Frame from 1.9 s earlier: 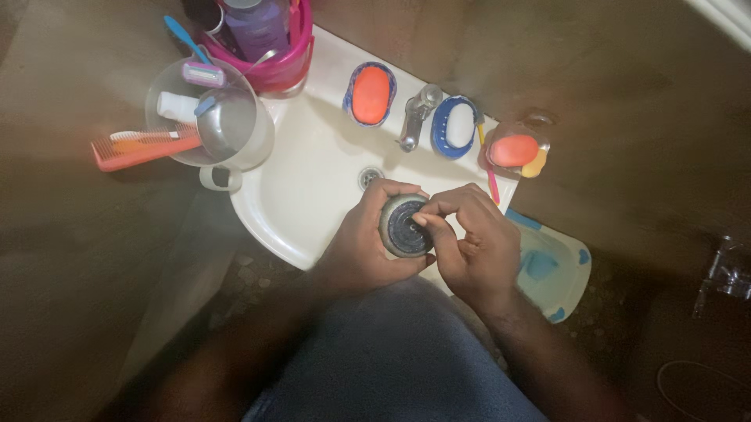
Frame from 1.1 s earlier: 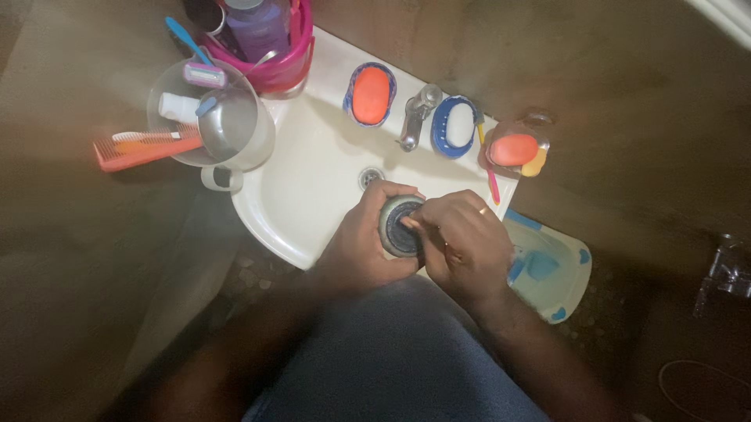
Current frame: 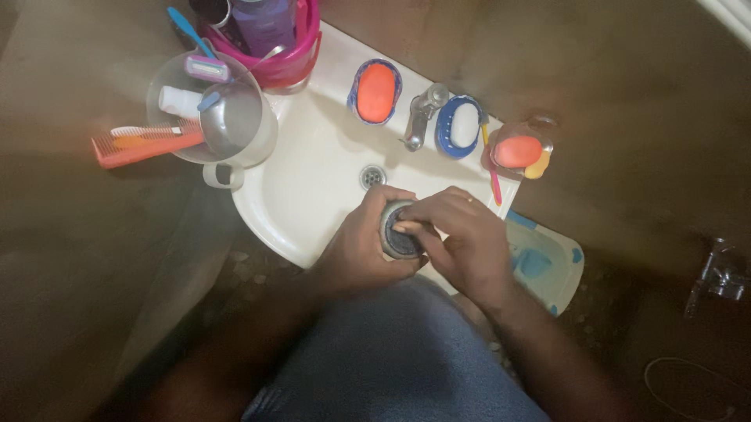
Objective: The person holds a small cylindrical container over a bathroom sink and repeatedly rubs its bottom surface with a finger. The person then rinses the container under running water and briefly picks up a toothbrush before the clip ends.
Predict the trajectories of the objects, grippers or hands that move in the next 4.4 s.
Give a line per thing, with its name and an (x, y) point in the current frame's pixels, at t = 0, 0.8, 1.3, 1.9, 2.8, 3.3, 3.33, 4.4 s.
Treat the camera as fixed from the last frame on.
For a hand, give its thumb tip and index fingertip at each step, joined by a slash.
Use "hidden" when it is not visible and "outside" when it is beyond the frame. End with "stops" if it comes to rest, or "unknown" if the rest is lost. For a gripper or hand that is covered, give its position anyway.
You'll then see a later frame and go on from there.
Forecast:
round metal shower head: (401, 230) (416, 258) (408, 243) (408, 248) (402, 250) (401, 252) (401, 252) (408, 247)
left hand: (419, 262)/(407, 197) (419, 306)/(430, 228) (418, 299)/(414, 206) (424, 303)/(414, 206) (422, 296)/(412, 209) (417, 296)/(411, 220) (417, 297)/(410, 220) (420, 294)/(419, 213)
right hand: (404, 232)/(406, 218) (423, 252)/(423, 241) (423, 226)/(430, 222) (434, 239)/(434, 233) (425, 249)/(428, 242) (431, 254)/(425, 247) (430, 254)/(425, 247) (434, 251)/(435, 243)

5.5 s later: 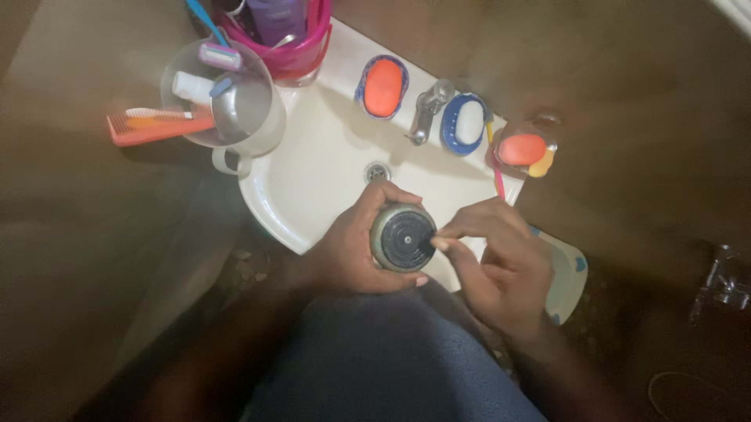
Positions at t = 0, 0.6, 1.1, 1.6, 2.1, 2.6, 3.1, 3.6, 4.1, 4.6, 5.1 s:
round metal shower head: (404, 238) (406, 245) (406, 245) (404, 246) (403, 244) (410, 245) (405, 241) (407, 234) (415, 258) (434, 245) (431, 219)
left hand: (419, 284)/(415, 203) (420, 293)/(419, 206) (421, 294)/(418, 207) (416, 291)/(419, 213) (418, 287)/(417, 209) (424, 291)/(425, 209) (419, 287)/(419, 206) (423, 280)/(416, 197) (424, 289)/(440, 233) (467, 315)/(527, 340) (355, 254)/(308, 215)
right hand: (442, 243)/(444, 237) (443, 239)/(447, 232) (439, 240)/(443, 235) (432, 246)/(433, 243) (425, 241)/(430, 238) (438, 241)/(441, 235) (428, 239)/(431, 236) (431, 237)/(436, 229) (426, 302)/(455, 257) (432, 273)/(450, 209) (410, 238)/(454, 184)

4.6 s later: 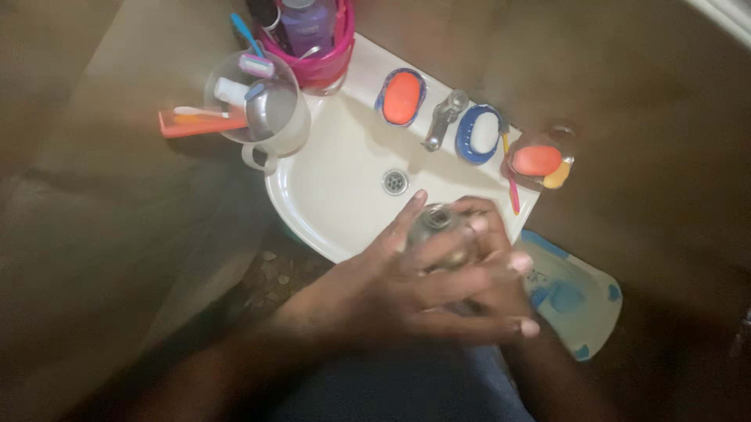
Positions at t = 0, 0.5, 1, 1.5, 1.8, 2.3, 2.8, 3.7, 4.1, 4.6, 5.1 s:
round metal shower head: (442, 240) (442, 220) (460, 195) (432, 204) (439, 198) (461, 203) (431, 193) (420, 194) (425, 203) (433, 208) (450, 194)
left hand: (470, 305)/(525, 326) (365, 240)/(324, 194) (363, 237)/(342, 200) (362, 223)/(354, 202) (365, 222)/(358, 204) (361, 220)/(355, 206) (358, 217)/(351, 206) (357, 217)/(349, 210) (357, 219)/(348, 210) (349, 217)/(350, 205) (349, 218)/(351, 205)
right hand: (441, 269)/(461, 212) (421, 237)/(465, 188) (440, 219)/(470, 174) (419, 229)/(440, 195) (421, 217)/(444, 180) (431, 214)/(475, 181) (415, 210)/(436, 173) (413, 212)/(421, 175) (413, 223)/(425, 183) (423, 221)/(429, 191) (447, 202)/(451, 176)

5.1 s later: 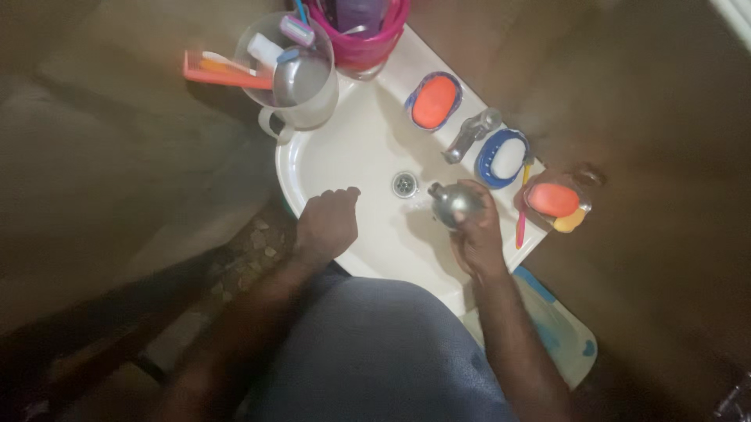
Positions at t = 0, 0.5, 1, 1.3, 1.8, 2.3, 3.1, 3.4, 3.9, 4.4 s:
round metal shower head: (455, 204) (435, 209) (471, 229) (466, 213) (438, 211) (440, 215) (456, 220) (449, 219) (426, 207) (427, 213)
right hand: (451, 211)/(460, 187) (423, 211)/(441, 194) (459, 222)/(454, 193) (465, 226)/(461, 192) (421, 231)/(434, 197) (432, 221)/(437, 198) (456, 231)/(457, 195) (430, 237)/(463, 199) (405, 228)/(431, 181) (408, 236)/(437, 189)

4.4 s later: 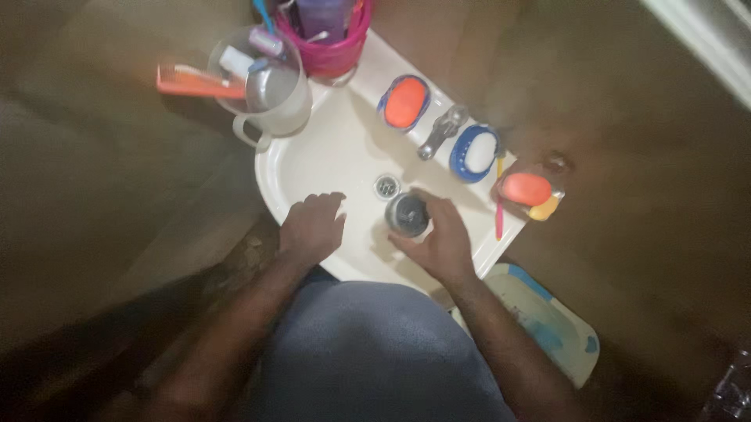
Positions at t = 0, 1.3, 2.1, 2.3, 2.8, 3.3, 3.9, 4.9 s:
round metal shower head: (407, 215) (392, 239) (383, 227) (388, 224) (385, 217) (388, 226) (389, 230) (393, 232)
thin metal needle: hidden (419, 248) (399, 235) (405, 233) (417, 230) (410, 234) hidden hidden
left hand: (344, 218)/(341, 199) (414, 257)/(378, 199) (406, 255)/(386, 191) (405, 253)/(392, 189) (410, 249)/(390, 186) (413, 259)/(396, 194) (413, 266)/(397, 197) (413, 267)/(401, 197)
right hand: (391, 238)/(415, 191) (411, 282)/(425, 250) (408, 241)/(411, 233) (412, 238)/(415, 233) (433, 238)/(434, 230) (418, 237)/(423, 232) (417, 245)/(418, 237) (425, 244)/(426, 238)

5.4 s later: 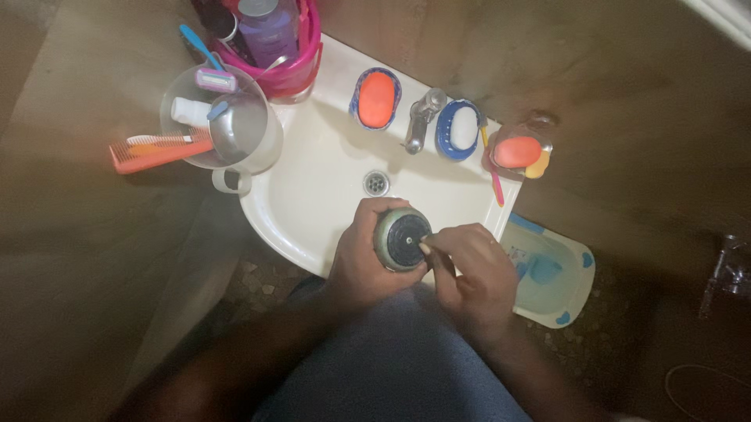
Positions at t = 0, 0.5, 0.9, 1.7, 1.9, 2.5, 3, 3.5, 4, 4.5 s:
thin metal needle: hidden hidden (450, 243) (436, 236) (436, 235) hidden hidden (449, 232) (439, 236) (437, 232)
right hand: (429, 248)/(433, 240) (429, 248)/(435, 243) (465, 237)/(466, 238) (443, 238)/(450, 236) (442, 236)/(451, 235) (437, 242)/(439, 240) (441, 243)/(448, 242) (464, 233)/(470, 231) (446, 234)/(455, 233) (445, 230)/(453, 229)

